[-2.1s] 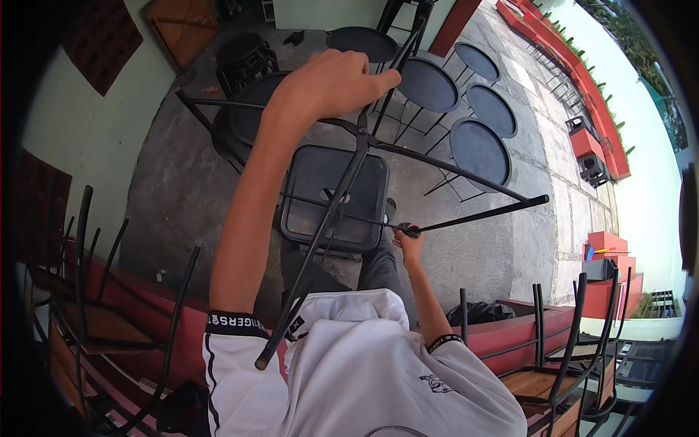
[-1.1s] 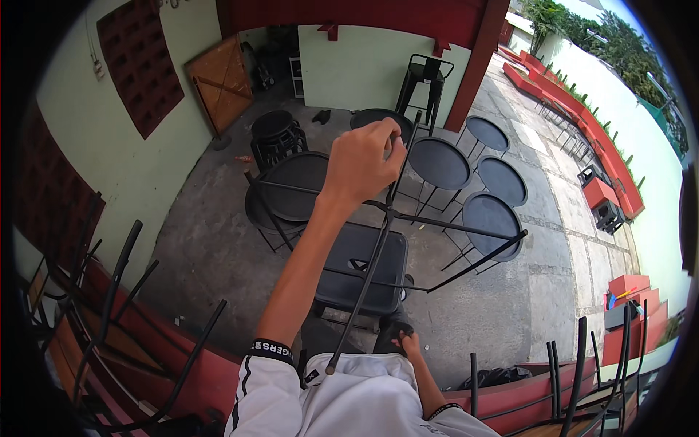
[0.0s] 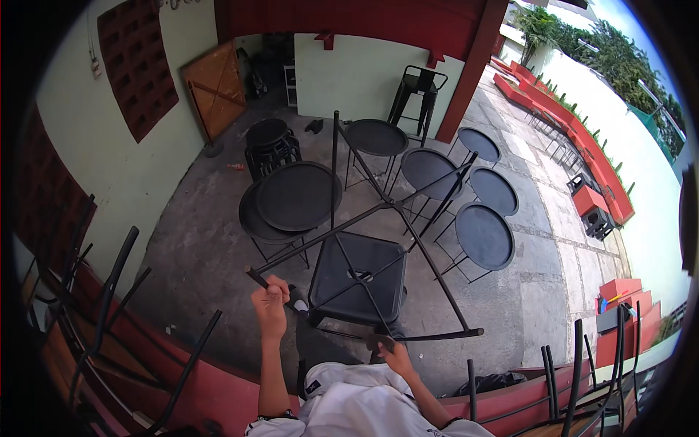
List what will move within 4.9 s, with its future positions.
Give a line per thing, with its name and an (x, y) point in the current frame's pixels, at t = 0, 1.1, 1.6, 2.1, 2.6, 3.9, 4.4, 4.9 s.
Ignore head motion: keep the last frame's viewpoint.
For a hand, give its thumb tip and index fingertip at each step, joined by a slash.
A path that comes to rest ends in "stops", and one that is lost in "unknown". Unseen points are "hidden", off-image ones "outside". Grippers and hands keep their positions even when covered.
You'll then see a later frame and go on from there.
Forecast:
dark gray cleaning cloth: (379, 343) (398, 244) (445, 241) (368, 219) (427, 194) (400, 273) (392, 282) (388, 286)
left hand: (271, 284)/(285, 294) (367, 345)/(363, 349) (364, 345)/(361, 349) (359, 345)/(344, 354) (352, 346)/(340, 354) (329, 341)/(352, 327) (384, 310)/(371, 247) (366, 267)/(367, 256)
right hand: (380, 345)/(380, 340) (398, 278)/(387, 226) (448, 264)/(440, 231) (400, 252)/(365, 213) (442, 191)/(423, 169) (410, 281)/(400, 261) (403, 295)/(392, 264) (403, 308)/(394, 270)

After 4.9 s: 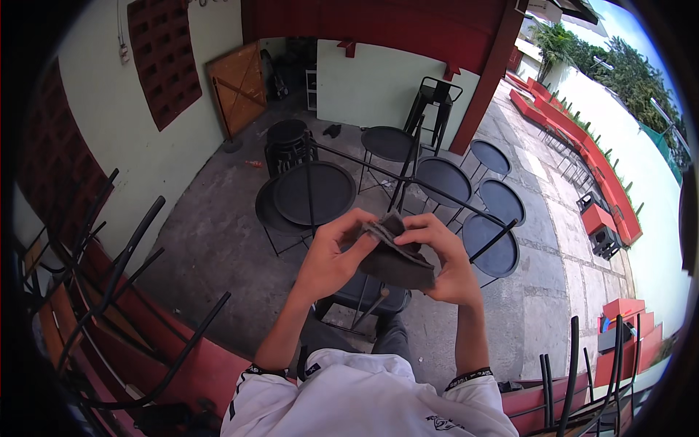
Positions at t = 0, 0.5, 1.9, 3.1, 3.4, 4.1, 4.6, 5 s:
dark gray cleaning cloth: (395, 257) (400, 236) (397, 219) (397, 218) (389, 211) (398, 196) (377, 245) (389, 218)
left hand: (376, 238)/(378, 229) (410, 204)/(405, 202) (383, 216)/(395, 214) (382, 217)/(384, 214) (379, 192)/(372, 175) (376, 314)/(383, 320) (370, 324)/(371, 328) (367, 334)/(359, 339)
right hand: (407, 280)/(401, 240) (416, 234)/(417, 229) (415, 210)/(412, 194) (399, 222)/(397, 194) (393, 225)/(380, 185) (405, 206)/(404, 187) (393, 255)/(381, 233) (399, 222)/(391, 206)

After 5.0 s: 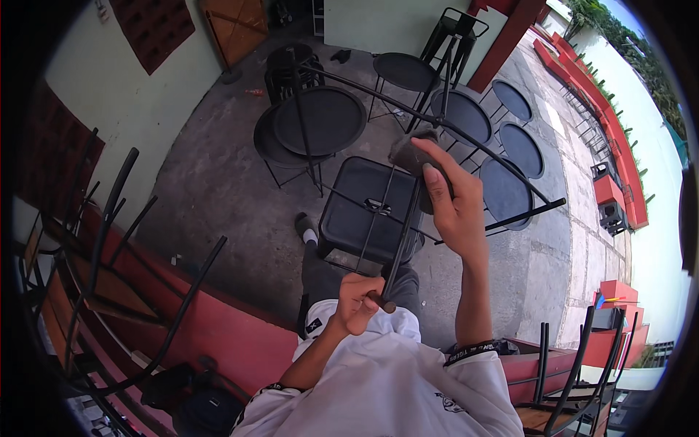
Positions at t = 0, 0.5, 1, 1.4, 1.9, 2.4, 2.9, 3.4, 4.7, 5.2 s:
black metal table frame: (435, 121) (452, 120) (444, 117) (443, 114) (448, 114) (452, 119) (438, 120) (419, 123) (427, 123) (450, 109)
dark gray cleaning cloth: (416, 160) (405, 266) (434, 293) (421, 329) (467, 260) (415, 285) (473, 232) (397, 199) (405, 208) (417, 263)
left hand: (378, 303)/(367, 303) (395, 295)/(401, 271) (403, 289)/(388, 291) (414, 284)/(393, 287) (409, 285)/(410, 283) (412, 287)/(417, 278) (398, 300)/(384, 302) (374, 314)/(359, 310) (380, 306)/(370, 305) (401, 281)/(411, 261)
right hand: (430, 167)/(418, 143) (421, 301)/(416, 262) (443, 312)/(427, 293) (417, 344)/(421, 333) (468, 290)/(483, 241) (435, 274)/(414, 273) (505, 239)/(462, 220) (407, 191)/(403, 172) (425, 225)/(418, 232) (425, 303)/(419, 294)

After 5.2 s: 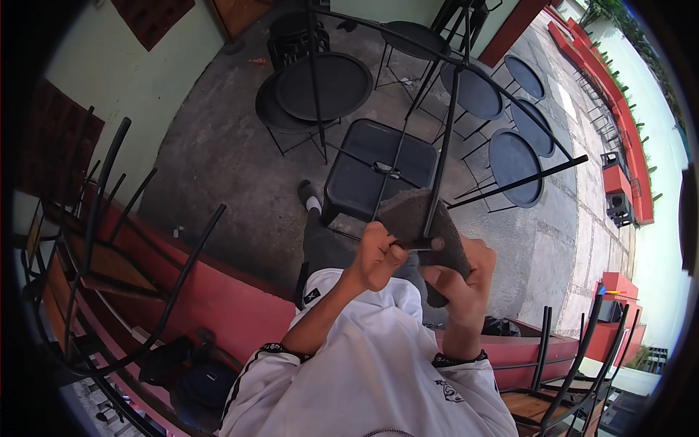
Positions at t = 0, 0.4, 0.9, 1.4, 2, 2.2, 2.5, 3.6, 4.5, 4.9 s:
black metal table frame: (461, 64) (459, 60) (456, 63) (449, 64) (457, 69) (453, 68) (441, 63) (209, 160) (335, 42) (366, 36)
dark gray cleaning cloth: (423, 227) (423, 210) (406, 210) (411, 246) (413, 252) (408, 254) (383, 255) (324, 275) (381, 238) (392, 236)
left hand: (404, 248)/(416, 227) (394, 232)/(417, 198) (421, 217)/(416, 198) (394, 271)/(386, 232) (352, 288)/(364, 247) (330, 245)/(339, 211) (318, 95)/(295, 77) (255, 119)/(256, 136) (252, 122)/(261, 133) (264, 119)/(270, 136)
right hand: (431, 272)/(424, 262) (432, 232)/(436, 204) (419, 242)/(427, 202) (423, 261)/(465, 216) (387, 243)/(437, 222) (385, 247)/(423, 223) (367, 264)/(378, 243) (324, 283)/(322, 268) (377, 240)/(382, 232) (386, 242)/(389, 232)

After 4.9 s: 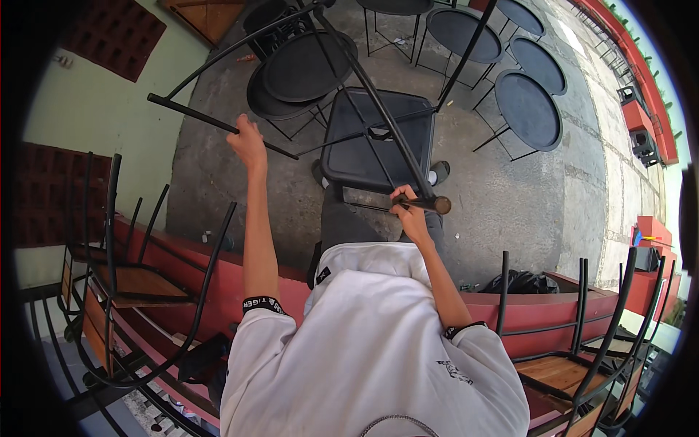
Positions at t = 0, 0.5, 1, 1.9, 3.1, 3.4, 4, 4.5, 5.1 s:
black metal table frame: (319, 7) (315, 18) (333, 19) (400, 15) (408, 19) (415, 12) (420, 22) (409, 17) (422, 12)
dark gray cleaning cloth: (401, 201) (415, 220) (395, 219) (421, 232) (371, 49) (384, 17) (386, 136) (408, 239) (432, 265)
left hand: (242, 114)/(254, 128) (244, 120)/(253, 132) (247, 124)/(251, 140) (291, 172)/(293, 195) (398, 215)/(386, 234) (402, 211)/(389, 229) (402, 212)/(391, 228) (397, 207)/(392, 218) (417, 209)/(405, 221)
right hand: (396, 209)/(397, 198) (420, 227)/(413, 208) (384, 226)/(392, 217) (413, 233)/(418, 221) (420, 99)/(367, 56) (426, 49)/(380, 13) (408, 183)/(376, 148) (416, 260)/(415, 207) (409, 290)/(487, 240)

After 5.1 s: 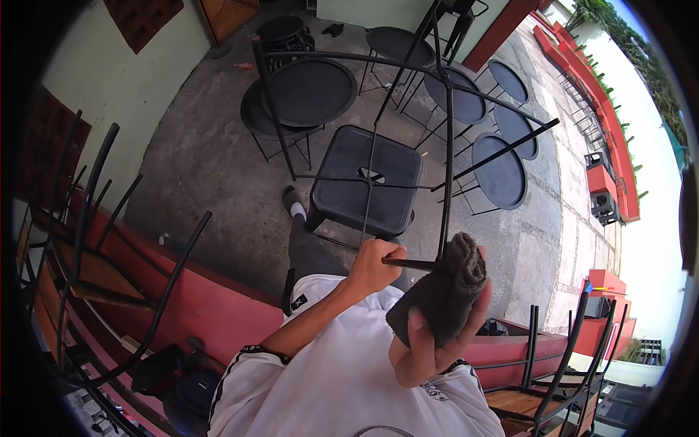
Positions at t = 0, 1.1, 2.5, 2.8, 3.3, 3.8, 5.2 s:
black metal table frame: (446, 80) (450, 90) (445, 65) (444, 62) (444, 58) stops
dark gray cleaning cloth: (442, 295) (436, 292) (474, 231) (462, 229) (445, 235) (427, 237) (385, 244)
left hand: (402, 250)/(389, 260) (405, 258)/(391, 267) (417, 236)/(410, 240) (417, 238)/(408, 243) (415, 249)/(411, 251) (403, 212)/(425, 220) (396, 223)/(403, 231)
right hand: (418, 316)/(488, 277) (406, 305)/(438, 283) (457, 240)/(494, 231) (440, 239)/(463, 233) (440, 252)/(437, 234) (424, 255)/(420, 236) (391, 264)/(380, 245)

